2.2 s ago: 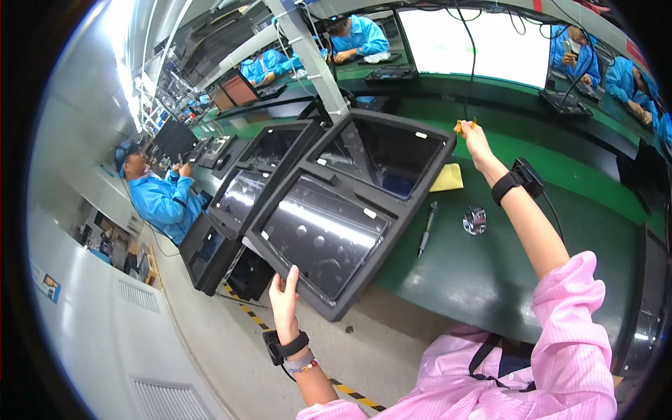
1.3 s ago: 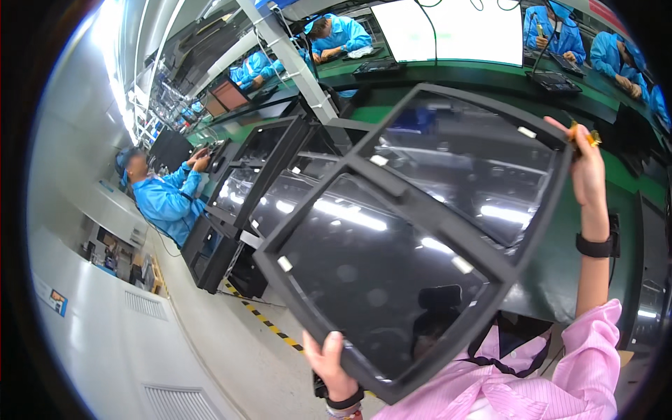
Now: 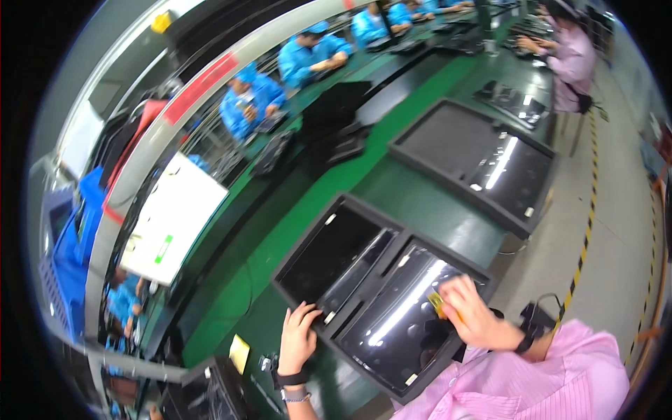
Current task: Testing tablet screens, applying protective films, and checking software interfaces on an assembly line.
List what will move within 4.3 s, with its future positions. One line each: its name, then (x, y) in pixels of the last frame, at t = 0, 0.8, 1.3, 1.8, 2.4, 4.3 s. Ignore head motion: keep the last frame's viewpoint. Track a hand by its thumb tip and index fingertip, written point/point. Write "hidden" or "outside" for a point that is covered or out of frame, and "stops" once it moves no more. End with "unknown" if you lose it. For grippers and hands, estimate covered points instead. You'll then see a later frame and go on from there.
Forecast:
black foam tray: (370, 283) (392, 291) (392, 291) (392, 291) (384, 285) (393, 291)
black tablet with protective film: (332, 258) (343, 301) (343, 301) (343, 301) (344, 312) (351, 325)
black tablet with protective film: (405, 315) (444, 276) (444, 276) (444, 276) (425, 258) (429, 260)
small yellow test plug with orange tab: (437, 303) (517, 262) (492, 298) (467, 329) (473, 277) (499, 291)
left hand: (310, 332)/(319, 313) (339, 355)/(333, 355) outside (381, 315)/(388, 298) (394, 289)/(377, 298) (308, 302)/(310, 314)
right hand: (445, 310)/(443, 304) (524, 270)/(507, 272) (382, 399)/(376, 413) (469, 333)/(467, 333) (476, 285)/(475, 287) (504, 300)/(498, 307)

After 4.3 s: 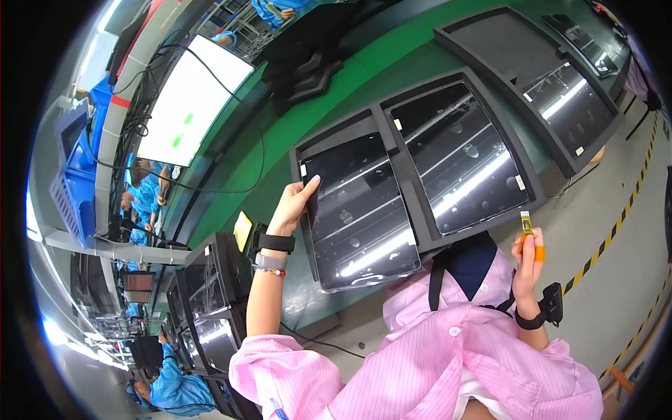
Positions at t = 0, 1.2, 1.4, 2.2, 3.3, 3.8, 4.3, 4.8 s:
black tablet with protective film: (459, 157) (445, 122) (476, 133) (475, 201) (470, 174) stops
small yellow test plug with orange tab: (526, 224) (577, 195) (578, 204) (560, 233) (468, 277) (407, 282) (417, 271) (418, 269)
small yellow test plug with orange tab: hidden hidden hidden hidden (460, 290) (445, 289) (430, 287) (427, 287)
left hand: (318, 178)/(318, 193) (411, 90)/(399, 75) (444, 78)/(443, 71) (508, 179)/(499, 137) (449, 284)/(446, 272) (412, 288)/(411, 284) (421, 282)/(428, 282) (417, 278)/(424, 279)
right hand: (529, 237)/(520, 242) (567, 205)/(555, 209) (570, 217)/(560, 223) (545, 247)/(533, 246) (471, 288)/(463, 283) (438, 274)/(433, 271) (435, 259)/(430, 256) (433, 259)/(429, 256)

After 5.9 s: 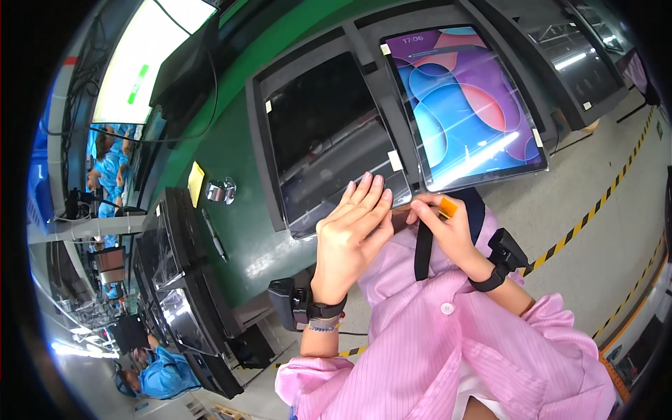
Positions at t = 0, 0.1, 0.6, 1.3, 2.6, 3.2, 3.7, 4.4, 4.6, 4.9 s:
small yellow test plug with orange tab: hidden hidden (520, 236) (526, 189) (517, 183) (514, 181) (515, 185) (529, 180) (534, 178) (534, 178)
left hand: (382, 214)/(390, 189) (383, 214)/(390, 185) (520, 241)/(514, 230) (512, 214)/(511, 191) (517, 189)/(526, 151) (512, 176)/(526, 156) (514, 178)/(528, 158) (300, 203)/(305, 174) (291, 159)/(293, 133) (347, 84)/(349, 57)
right hand: (418, 205)/(410, 207) (451, 205)/(430, 216) (546, 215)/(525, 201) (540, 196)/(543, 199) (532, 180)/(532, 176) (528, 172)/(523, 168) (526, 175)/(524, 172) (510, 140)/(497, 141) (514, 71)/(499, 58) (536, 109)/(528, 82)

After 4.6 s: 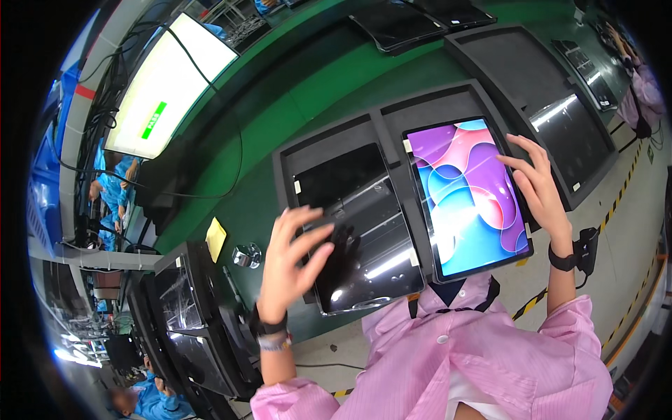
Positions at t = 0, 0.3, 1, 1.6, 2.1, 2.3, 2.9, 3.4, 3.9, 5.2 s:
left hand: (327, 249)/(330, 228) (372, 175)/(375, 146) (366, 175)/(372, 143) (333, 314)/(342, 300) (287, 235)/(300, 220) (319, 285)/(334, 278) (299, 279)/(310, 261) (301, 303)/(311, 283) (361, 318)/(371, 303) (272, 273)/(291, 251)
right hand: (517, 174)/(505, 159) (530, 204)/(527, 179) (533, 229)/(537, 207) (537, 218)/(524, 205) (535, 234)/(523, 223) (533, 239)/(520, 230) (488, 262)/(479, 250) (491, 253)/(476, 241) (495, 258)/(483, 246) (548, 220)/(539, 203)

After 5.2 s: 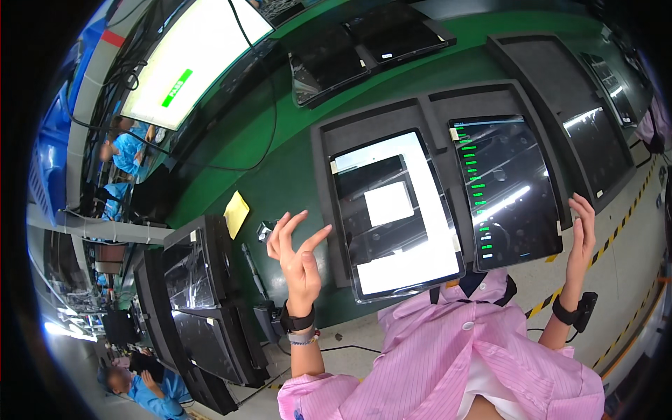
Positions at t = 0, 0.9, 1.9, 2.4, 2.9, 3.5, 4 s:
black foam tray: (450, 181) (450, 181) (453, 175) (404, 31) (304, 80) (294, 81) (382, 119)
black tablet with protective film: (395, 213) (395, 213) (395, 211) (344, 55) (270, 104) (258, 107) (332, 155)
black tablet with protective film: (507, 191) (507, 191) (520, 184) (471, 32) (350, 64) (339, 55) (449, 111)
small yellow test plug with orange tab: (453, 283) (453, 283) (457, 286) (395, 99) (304, 131) (293, 127) (395, 212)
small yellow test plug with orange tab: (550, 258) (550, 258) (567, 262) (536, 97) (396, 90) (391, 71) (519, 173)
left hand: (310, 251)/(326, 230) (340, 290)/(360, 268) (311, 214)/(322, 214) (275, 53)/(294, 63) (220, 117)/(234, 125) (210, 122)/(234, 125) (263, 164)/(293, 176)
right hand: (576, 220)/(568, 204) (571, 207)/(572, 188) (577, 168)/(571, 171) (526, 15)/(513, 26) (387, 39)/(390, 54) (389, 30)/(379, 43) (516, 103)/(502, 110)

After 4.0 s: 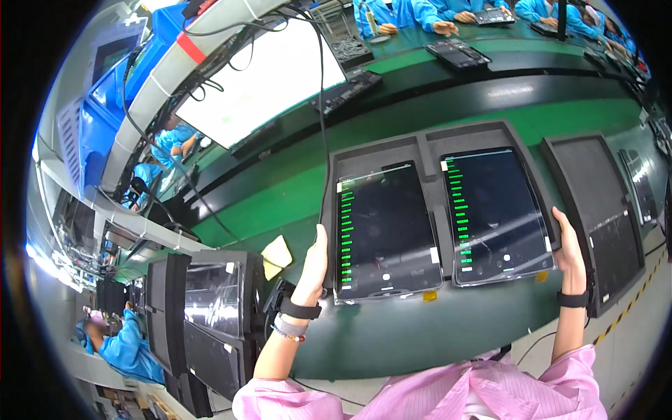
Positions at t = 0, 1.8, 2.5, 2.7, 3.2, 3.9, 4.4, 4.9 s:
black foam tray: (437, 208) (472, 275) stops
black tablet with protective film: (385, 233) (419, 299) stops
black tablet with protective film: (497, 215) (522, 284) stops
small yellow test plug with orange tab: (429, 296) (461, 369) (461, 369) (461, 369) (461, 369) (461, 369) (461, 369) hidden
small yellow test plug with orange tab: (542, 277) (558, 341) stops
left hand: (319, 224)/(342, 238) (422, 388)/(432, 358) (437, 390)/(446, 352) (423, 382)/(430, 343) (398, 326)/(405, 301) (420, 328)/(425, 299) (424, 326)/(432, 292) (480, 352)/(496, 307)
right hand: (554, 209)/(540, 213) (576, 326)/(561, 320) (580, 338)/(570, 329) (574, 336)/(563, 329) (574, 307)/(562, 300) (557, 277)/(546, 270) (567, 283)/(556, 276) (589, 317)/(577, 322)

